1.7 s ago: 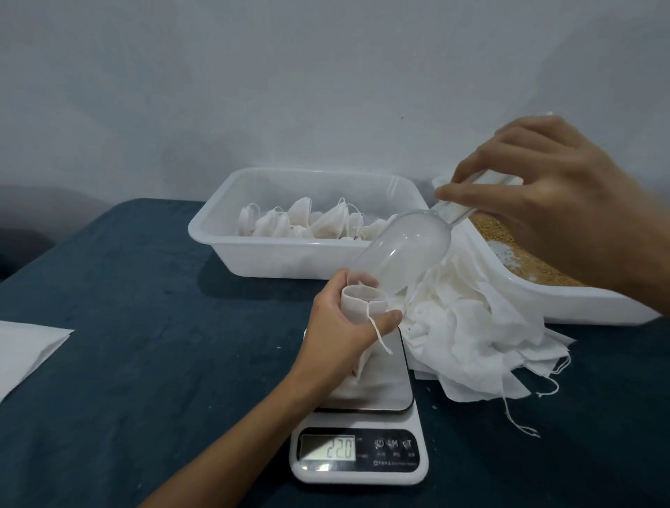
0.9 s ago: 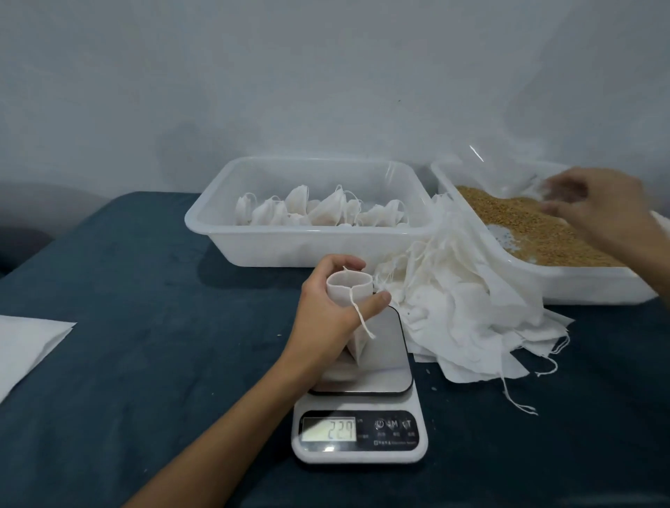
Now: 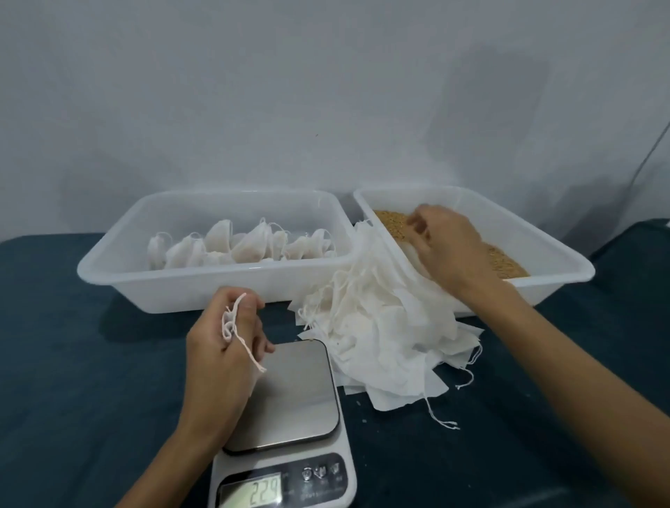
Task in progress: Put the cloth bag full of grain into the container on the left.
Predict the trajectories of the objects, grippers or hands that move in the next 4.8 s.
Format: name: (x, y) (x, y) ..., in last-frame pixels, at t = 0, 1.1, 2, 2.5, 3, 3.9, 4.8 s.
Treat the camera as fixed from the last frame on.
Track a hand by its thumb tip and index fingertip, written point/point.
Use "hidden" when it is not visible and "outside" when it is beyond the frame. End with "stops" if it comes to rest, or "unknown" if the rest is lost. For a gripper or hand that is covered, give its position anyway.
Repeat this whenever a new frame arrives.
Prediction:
white drawstring cloth bag: (237, 340) (275, 318) (274, 268) (274, 246) stops
white drawstring cloth bag: hidden hidden hidden hidden hidden (305, 289) (286, 303)
left hand: (251, 296)/(266, 312) (276, 317)/(276, 317) (311, 240)/(305, 239) (345, 385)/(364, 374) (352, 370)/(370, 348) (272, 293)/(280, 299) (252, 290)/(253, 290)
right hand: (408, 230)/(409, 224) (337, 268)/(346, 259) (428, 219)/(404, 223) (437, 219)/(413, 225) (463, 218)/(438, 221) (353, 237)/(335, 245) (309, 299)/(315, 304)

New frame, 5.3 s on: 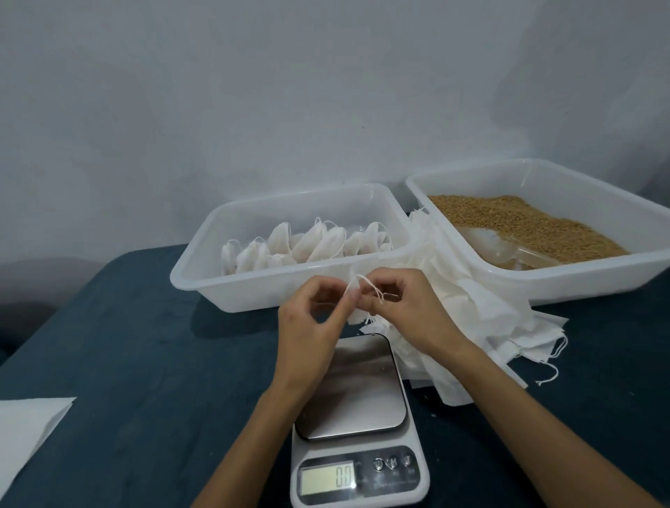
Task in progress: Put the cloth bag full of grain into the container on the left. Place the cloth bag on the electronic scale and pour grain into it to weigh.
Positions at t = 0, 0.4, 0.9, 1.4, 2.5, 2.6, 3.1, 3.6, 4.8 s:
white drawstring cloth bag: (356, 296) (351, 294) (355, 288) (351, 281) (351, 283) (345, 282) (339, 291) (346, 289) (350, 346)
left hand: (355, 287)/(353, 291) (333, 287)/(337, 304) (341, 287)/(349, 274) (330, 284)/(337, 286) (316, 277)/(327, 299) (313, 278)/(324, 296) (313, 281)/(323, 291) (324, 278)/(317, 267) (384, 339)/(370, 318)
right hand: (348, 293)/(354, 301) (367, 287)/(358, 288) (359, 275)/(365, 288) (374, 262)/(383, 284) (370, 266)/(369, 285) (359, 274)/(355, 288) (354, 283)/(365, 304) (363, 268)/(362, 286) (315, 224)/(336, 308)

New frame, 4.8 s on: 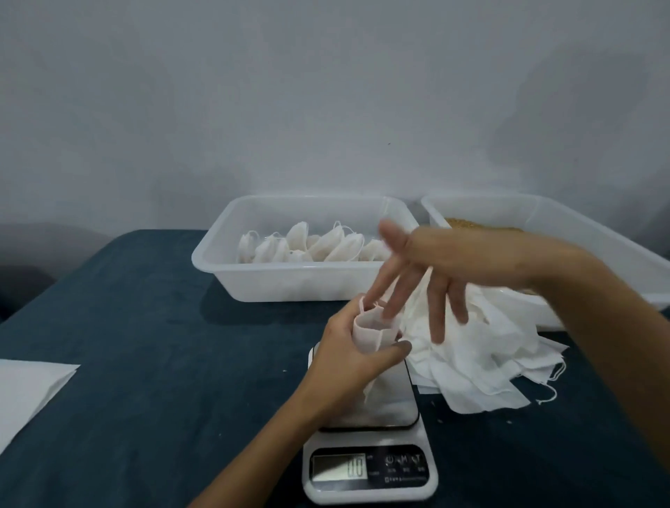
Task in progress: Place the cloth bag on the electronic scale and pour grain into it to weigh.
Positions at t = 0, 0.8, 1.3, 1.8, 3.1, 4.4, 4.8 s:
clear plastic scoop: hidden (511, 263) (521, 274) (531, 275) (536, 278) (438, 281) (425, 275)
white drawstring cloth bag: (374, 344) (366, 336) (366, 335) (359, 334) (365, 335) stops
left hand: (408, 340)/(395, 319) (407, 339)/(385, 317) (408, 337)/(386, 314) (405, 336)/(377, 310) (412, 336)/(389, 314) (401, 335)/(381, 311) (403, 334)/(383, 314)
right hand: (381, 221)/(372, 304) (539, 289)/(547, 278) (568, 286)/(564, 278) (579, 290)/(573, 287) (579, 283)/(578, 280) (487, 274)/(461, 256) (479, 255)/(448, 243)

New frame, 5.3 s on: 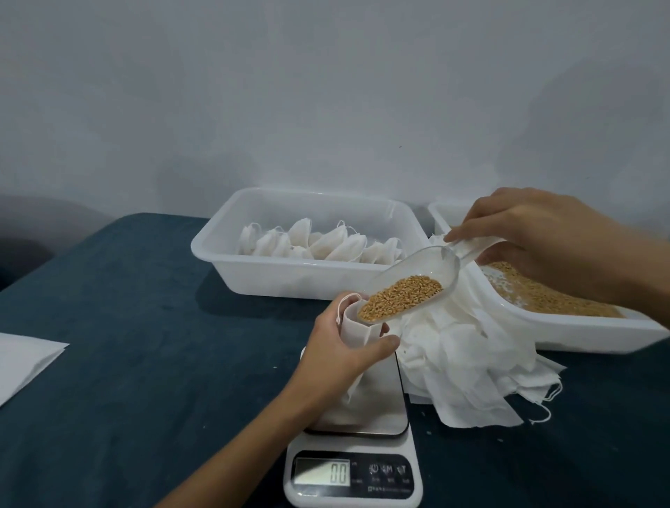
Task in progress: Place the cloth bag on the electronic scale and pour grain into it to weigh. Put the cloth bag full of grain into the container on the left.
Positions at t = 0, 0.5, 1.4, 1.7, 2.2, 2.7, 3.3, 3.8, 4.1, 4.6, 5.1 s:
clear plastic scoop: (414, 285) (409, 284) (406, 277) (391, 271) (442, 239) (510, 272) (511, 280) (513, 287) stops
white drawstring cloth bag: (359, 340) (360, 340) (360, 342) (356, 342) (350, 345) (354, 345) (349, 339) (351, 332) (366, 329) (369, 325) (360, 307)
left hand: (400, 338)/(382, 305) (399, 336)/(379, 304) (395, 336)/(378, 310) (394, 332)/(376, 302) (384, 325)/(362, 297) (386, 327)/(374, 306) (364, 304)/(372, 330) (378, 315)/(355, 260) (394, 322)/(366, 270) (390, 321)/(391, 324) (378, 294)/(379, 310)
right hand: (480, 258)/(446, 241) (480, 256)/(444, 236) (476, 240)/(435, 225) (483, 209)/(424, 213) (504, 248)/(492, 219) (540, 292)/(548, 280) (488, 250)/(488, 244) (357, 293)/(347, 301) (392, 270)/(383, 291) (412, 261)/(401, 276) (415, 258)/(397, 272)

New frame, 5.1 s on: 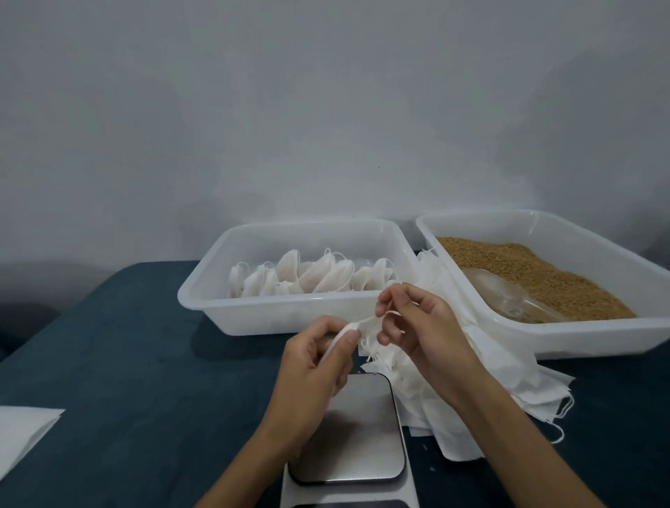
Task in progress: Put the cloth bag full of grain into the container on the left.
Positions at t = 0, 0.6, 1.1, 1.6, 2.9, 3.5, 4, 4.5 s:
white drawstring cloth bag: (339, 344) (278, 264) (301, 262) stops
left hand: (356, 327)/(360, 343) (287, 237)/(284, 243) (375, 274)/(368, 281) (444, 353)/(422, 363) (431, 341)/(434, 349) (366, 330)/(365, 347) (391, 361)/(376, 341) (373, 347)/(365, 327)
right hand: (393, 285)/(375, 301) (430, 270)/(402, 286) (504, 247)/(464, 257) (504, 247)/(460, 261) (523, 292)/(485, 313) (391, 375)/(412, 357) (397, 354)/(394, 351) (420, 347)/(402, 340)

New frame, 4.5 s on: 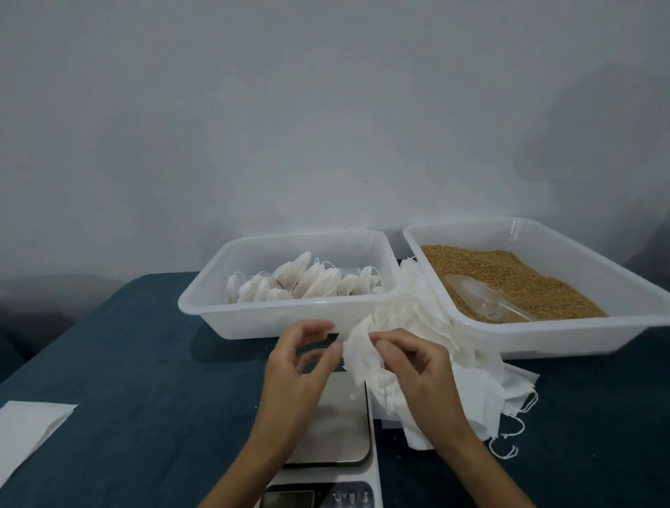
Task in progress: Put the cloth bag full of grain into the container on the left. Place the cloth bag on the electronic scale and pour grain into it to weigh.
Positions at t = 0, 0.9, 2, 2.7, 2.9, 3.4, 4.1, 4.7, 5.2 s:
clear plastic scoop: (484, 299) (484, 299) (484, 299) (484, 299) (484, 299) (479, 298) (487, 286) (496, 283) (495, 307)
white drawstring cloth bag: (362, 354) (336, 359) (342, 380) (330, 382) (333, 384) (320, 369) (314, 371) stops
left hand: (342, 344)/(335, 327) (300, 355)/(307, 351) (301, 358)/(304, 368) (337, 402)/(342, 346) (367, 388)/(356, 355) (355, 362)/(336, 346) (349, 363)/(330, 349) stops
right hand: (379, 342)/(365, 337) (367, 355)/(368, 356) (363, 354)/(361, 371) (331, 320)/(346, 382) (299, 334)/(340, 390) (504, 322)/(518, 310) (526, 292)/(528, 293) (529, 287)/(526, 277) (538, 314)/(532, 305)

